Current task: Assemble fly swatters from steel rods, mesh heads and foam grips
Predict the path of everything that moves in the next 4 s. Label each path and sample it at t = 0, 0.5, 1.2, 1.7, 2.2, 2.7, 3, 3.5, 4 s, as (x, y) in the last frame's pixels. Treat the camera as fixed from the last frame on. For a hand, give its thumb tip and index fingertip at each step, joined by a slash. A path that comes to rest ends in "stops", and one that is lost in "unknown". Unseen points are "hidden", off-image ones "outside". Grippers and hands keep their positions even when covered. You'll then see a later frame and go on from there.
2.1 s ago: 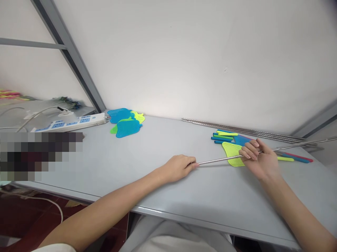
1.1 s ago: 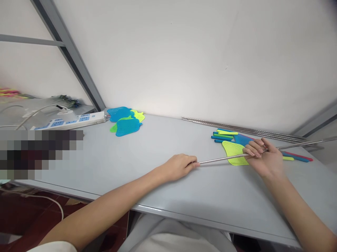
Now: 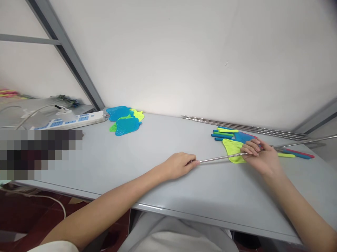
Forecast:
telescopic steel rod: (266, 150) (265, 150) (264, 150) (263, 151) (262, 152) stops
right hand: (254, 141)/(260, 145) (253, 142)/(259, 145) (251, 144)/(257, 146) (250, 145)/(256, 146) (249, 147)/(255, 147) stops

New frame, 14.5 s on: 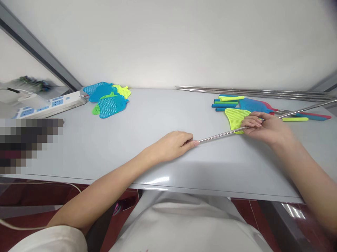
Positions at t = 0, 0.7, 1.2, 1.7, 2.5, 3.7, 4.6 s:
telescopic steel rod: (266, 122) (265, 122) (265, 122) (265, 123) (264, 123) (264, 123) (261, 129)
right hand: (252, 118)/(261, 117) (252, 118)/(261, 116) (252, 118)/(262, 117) (252, 118)/(262, 117) (252, 118)/(262, 117) (254, 118)/(263, 117) (252, 122)/(262, 128)

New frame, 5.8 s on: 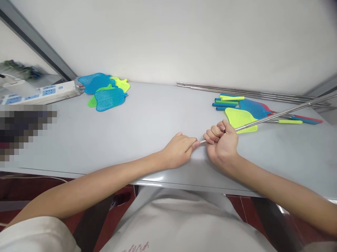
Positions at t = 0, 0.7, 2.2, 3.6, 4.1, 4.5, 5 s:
telescopic steel rod: (261, 121) (261, 119) (279, 108) (269, 121) (275, 117) (281, 117) (283, 111)
left hand: (199, 143)/(190, 153) (203, 139)/(191, 150) (201, 135)/(193, 147) (193, 132)/(181, 143) (200, 133)/(192, 146) (200, 135)/(201, 141) (199, 135)/(189, 144)
right hand: (223, 120)/(224, 131) (221, 119)/(225, 128) (272, 97)/(277, 104) (260, 111)/(259, 121) (292, 96)/(291, 110) (274, 103)/(273, 114) (284, 94)/(280, 109)

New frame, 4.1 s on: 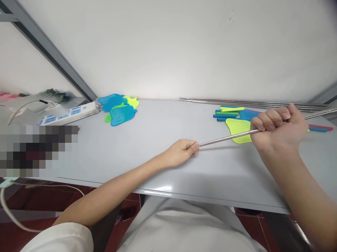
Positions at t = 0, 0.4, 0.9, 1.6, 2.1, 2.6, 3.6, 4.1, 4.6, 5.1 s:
telescopic steel rod: (269, 127) (275, 127) (277, 121) (276, 121) (263, 129) (263, 127) (263, 125) (260, 126) (256, 129) (245, 133)
left hand: (201, 144)/(195, 156) (200, 146)/(202, 151) (200, 145)/(191, 155) (200, 146)/(191, 157) (202, 148)/(193, 159) (205, 148)/(196, 160) (208, 151)/(204, 163) (206, 148)/(197, 161) (205, 150)/(195, 161) (204, 150)/(194, 161)
right hand: (285, 107)/(286, 120) (269, 114)/(269, 124) (278, 105)/(277, 119) (284, 102)/(277, 123) (250, 116)/(248, 136) (247, 116)/(240, 139) (266, 111)/(267, 121) (270, 109)/(272, 121) (267, 111)/(273, 122) (250, 116)/(254, 131)

